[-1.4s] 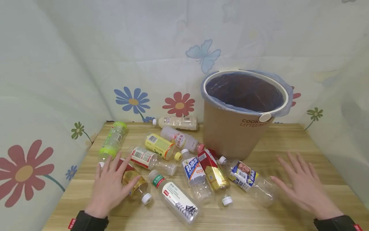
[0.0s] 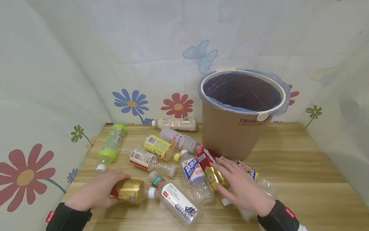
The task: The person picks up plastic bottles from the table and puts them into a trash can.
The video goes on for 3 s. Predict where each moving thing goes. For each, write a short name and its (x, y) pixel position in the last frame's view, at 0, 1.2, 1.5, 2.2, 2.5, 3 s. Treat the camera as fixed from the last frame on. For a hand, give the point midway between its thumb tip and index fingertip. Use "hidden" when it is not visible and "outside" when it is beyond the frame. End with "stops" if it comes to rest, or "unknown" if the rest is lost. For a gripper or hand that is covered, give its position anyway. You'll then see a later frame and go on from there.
gold and red labeled bottle: (129, 191) (190, 164) (194, 164) (196, 151) (208, 116) (235, 73)
left hand: (131, 187) (191, 162) (191, 165) (187, 157) (187, 158) (189, 165)
right hand: (215, 172) (202, 160) (202, 156) (203, 143) (217, 108) (239, 65)

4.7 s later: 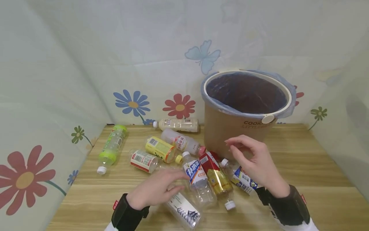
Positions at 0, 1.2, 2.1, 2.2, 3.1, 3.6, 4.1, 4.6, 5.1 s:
clear bottle with white and green wheat label: (181, 205) (181, 205) (178, 196) (178, 191) (185, 164) (194, 163) (197, 166) (202, 170) (202, 169)
left hand: (190, 181) (187, 205) (188, 193) (187, 187) (180, 147) (184, 146) (187, 149) (183, 148) (182, 148)

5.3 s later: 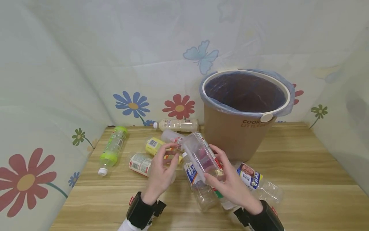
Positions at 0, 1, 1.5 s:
clear bottle with white and green wheat label: (206, 166) (218, 116) (245, 72)
left hand: (180, 149) (193, 151) (193, 152)
right hand: (208, 159) (219, 112) (246, 67)

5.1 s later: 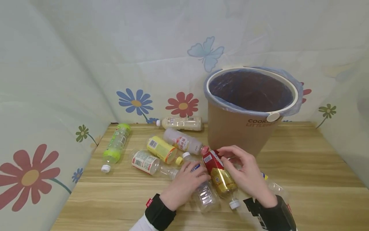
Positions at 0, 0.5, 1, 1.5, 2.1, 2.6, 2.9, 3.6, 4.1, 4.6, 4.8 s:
clear bottle with blue and orange label: (201, 184) (203, 181) (203, 178) (198, 169) (187, 155) (191, 154) (199, 159) (204, 159) (206, 158) (208, 152) (210, 146)
left hand: (206, 179) (203, 177) (204, 174) (198, 164) (192, 155) (192, 151) (195, 152) (196, 151) (191, 149) (188, 145) (188, 142)
right hand: (221, 154) (222, 154) (222, 153) (222, 154) (219, 154) (214, 154) (209, 155) (208, 158) (210, 155) (213, 152) (214, 146)

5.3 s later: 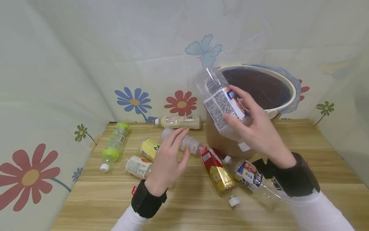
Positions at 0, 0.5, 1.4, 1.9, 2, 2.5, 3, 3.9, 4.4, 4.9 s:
clear bottle with blue and orange label: (223, 106) (249, 68) hidden hidden hidden hidden hidden hidden hidden hidden
clear bottle with white and red label: (141, 168) (141, 168) (141, 168) (141, 168) (141, 168) (141, 168) (141, 168) (148, 171) (155, 179) (168, 183)
left hand: (192, 138) (193, 142) (193, 145) (185, 145) (181, 146) (176, 148) (168, 154) (147, 166) (154, 176) (169, 181)
right hand: (229, 104) (254, 66) (255, 86) (241, 128) (238, 135) (218, 150) (207, 156) (202, 161) (203, 160) (212, 155)

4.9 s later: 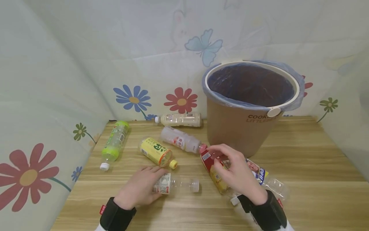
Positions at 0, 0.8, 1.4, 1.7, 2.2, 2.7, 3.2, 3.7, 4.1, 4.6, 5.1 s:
clear bottle with white and red label: (169, 184) (187, 138) (196, 143) (198, 144) (203, 152) (209, 155) (208, 156) (209, 159) (214, 154) (245, 85) (247, 65)
left hand: (170, 180) (187, 141) (196, 142) (198, 143) (201, 148) (202, 151) (199, 154) (196, 153) (188, 148) stops
right hand: (213, 154) (215, 149) (210, 146) (210, 147) (209, 147) (209, 149) (207, 150) (209, 151) (214, 139) (243, 78) (245, 62)

